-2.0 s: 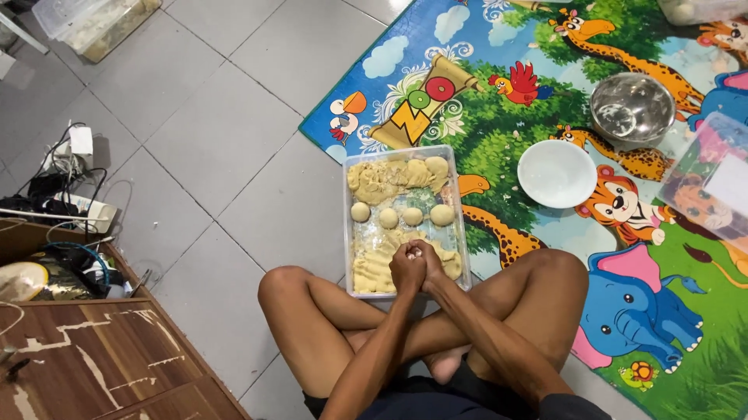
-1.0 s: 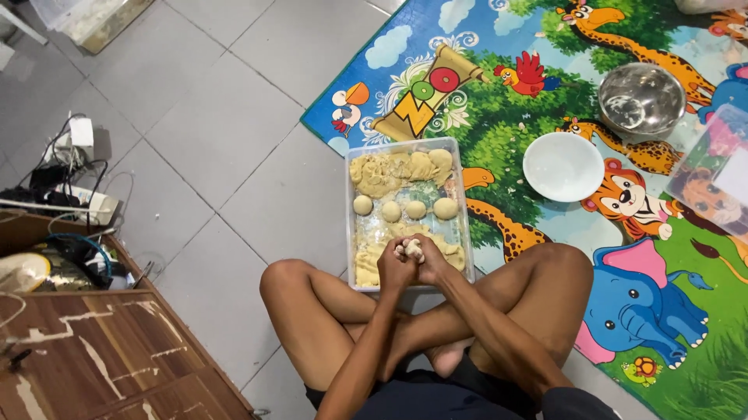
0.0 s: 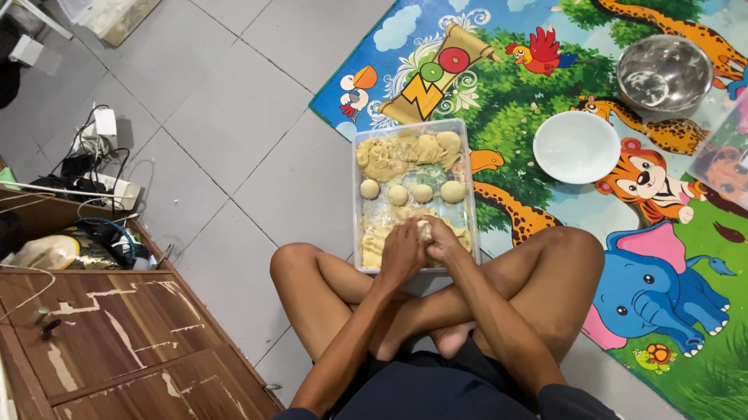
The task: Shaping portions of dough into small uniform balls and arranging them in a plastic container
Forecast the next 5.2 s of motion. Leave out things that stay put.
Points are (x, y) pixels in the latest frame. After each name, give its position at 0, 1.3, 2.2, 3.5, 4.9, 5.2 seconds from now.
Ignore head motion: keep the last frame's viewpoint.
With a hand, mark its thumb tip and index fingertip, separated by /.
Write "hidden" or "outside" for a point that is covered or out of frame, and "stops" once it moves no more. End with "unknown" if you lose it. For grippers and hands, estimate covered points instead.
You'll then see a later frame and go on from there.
small piece of pale dough: (424, 231) (413, 225) (404, 227) (409, 214) (418, 211) (421, 207)
left hand: (422, 238)/(415, 219) (416, 218)/(418, 211) (400, 201)/(406, 218) (402, 194)/(421, 196) (416, 200)/(421, 207) (420, 196)/(423, 205)
right hand: (420, 216)/(414, 222) (414, 191)/(411, 214) (407, 204)/(414, 183) (388, 209)/(417, 183) (410, 219)/(427, 215) (403, 218)/(417, 214)

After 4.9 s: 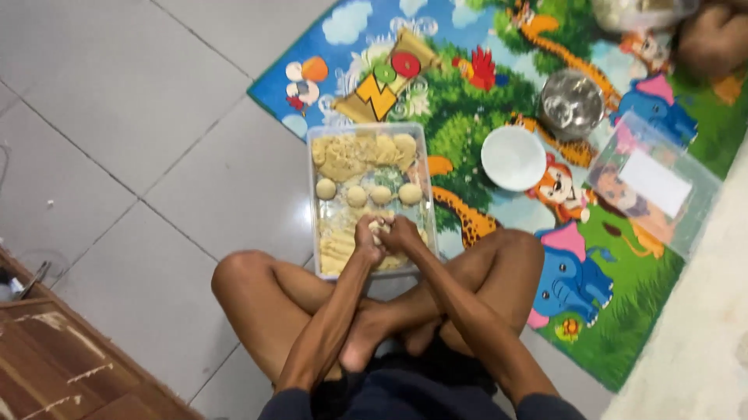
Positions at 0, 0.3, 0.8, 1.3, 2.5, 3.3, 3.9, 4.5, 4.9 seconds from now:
small piece of pale dough: (378, 230) (383, 227) (381, 231) (380, 237) (377, 247) (379, 242) (379, 242) (383, 245) (383, 253)
left hand: (373, 218)/(379, 225) (377, 214)/(381, 224) (376, 211)/(384, 212) (377, 210)/(384, 224) (368, 217)/(394, 224) (378, 209)/(386, 223) (384, 209)/(384, 224) (380, 209)/(398, 226) (388, 212)/(408, 226)
right hand: (374, 239)/(387, 234) (370, 240)/(380, 234) (393, 237)/(391, 231) (376, 246)/(386, 230) (391, 253)/(385, 236) (378, 254)/(380, 221) (382, 239)/(376, 220) (385, 242)/(385, 235) (385, 257)/(388, 251)

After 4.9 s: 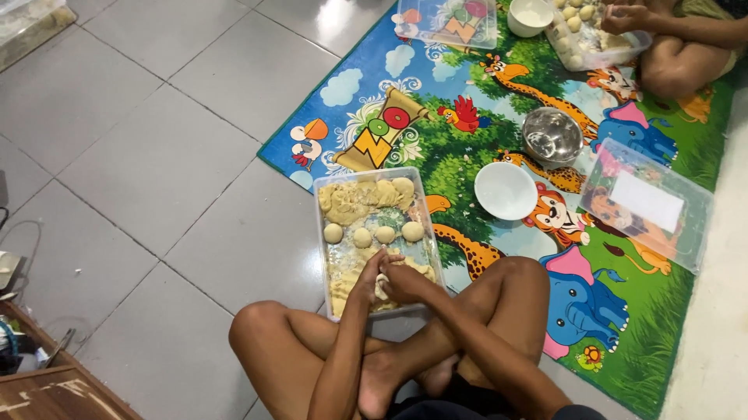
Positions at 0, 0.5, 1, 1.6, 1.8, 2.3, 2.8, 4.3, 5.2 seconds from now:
left hand: (382, 246)/(402, 257) (382, 250)/(395, 269) (374, 244)/(381, 260) (357, 253)/(382, 262) (362, 247)/(386, 262) (359, 233)/(368, 249) (370, 239)/(378, 251) (371, 255)/(385, 268) (370, 258)/(376, 264)
right hand: (383, 289)/(386, 283) (382, 296)/(389, 284) (376, 288)/(379, 282) (382, 290)/(383, 291) (384, 288)/(383, 288) (372, 286)/(378, 272) (376, 274)/(374, 265) (384, 289)/(384, 268) (370, 291)/(371, 285)

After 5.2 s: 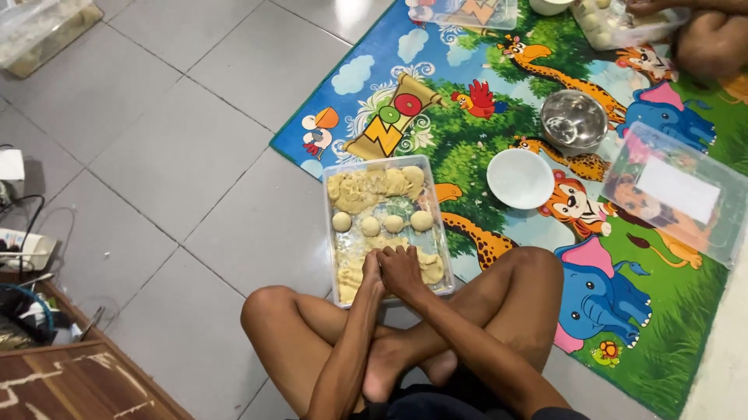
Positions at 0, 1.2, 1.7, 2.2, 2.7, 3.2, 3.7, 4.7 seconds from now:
small piece of pale dough: hidden (381, 265) (391, 248) (391, 266) (384, 271) (379, 273) (375, 275) (381, 274)
left hand: (380, 246)/(386, 252) (369, 232)/(393, 241) (378, 231)/(396, 237) (374, 239)/(396, 233) (349, 244)/(365, 232) (380, 254)/(384, 239) (354, 247)/(372, 262) (367, 250)/(388, 251)
right hand: (377, 279)/(379, 273) (382, 273)/(382, 264) (393, 245)/(391, 232) (392, 240)/(393, 227) (392, 260)/(387, 252) (386, 273)/(377, 272) (380, 276)/(378, 259) (387, 265)/(402, 242)

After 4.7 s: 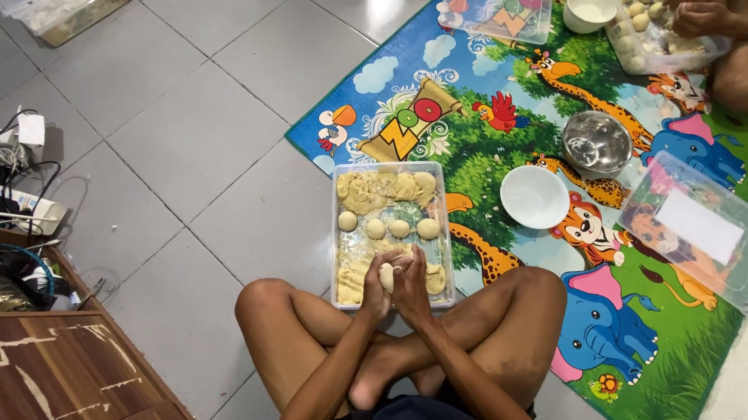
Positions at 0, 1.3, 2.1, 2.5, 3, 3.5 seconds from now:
small piece of pale dough: (387, 276) (394, 258) (400, 268) (401, 269) (401, 276) (398, 267)
left hand: (374, 251)/(395, 253) (387, 250)/(396, 249) (386, 254)/(389, 260) (389, 262)/(394, 268) (387, 263)/(393, 271) (386, 262)/(389, 261)
right hand: (394, 267)/(411, 246) (393, 270)/(394, 280) (393, 272)/(398, 266) (399, 275)/(402, 287) (395, 279)/(403, 288) (396, 274)/(398, 267)

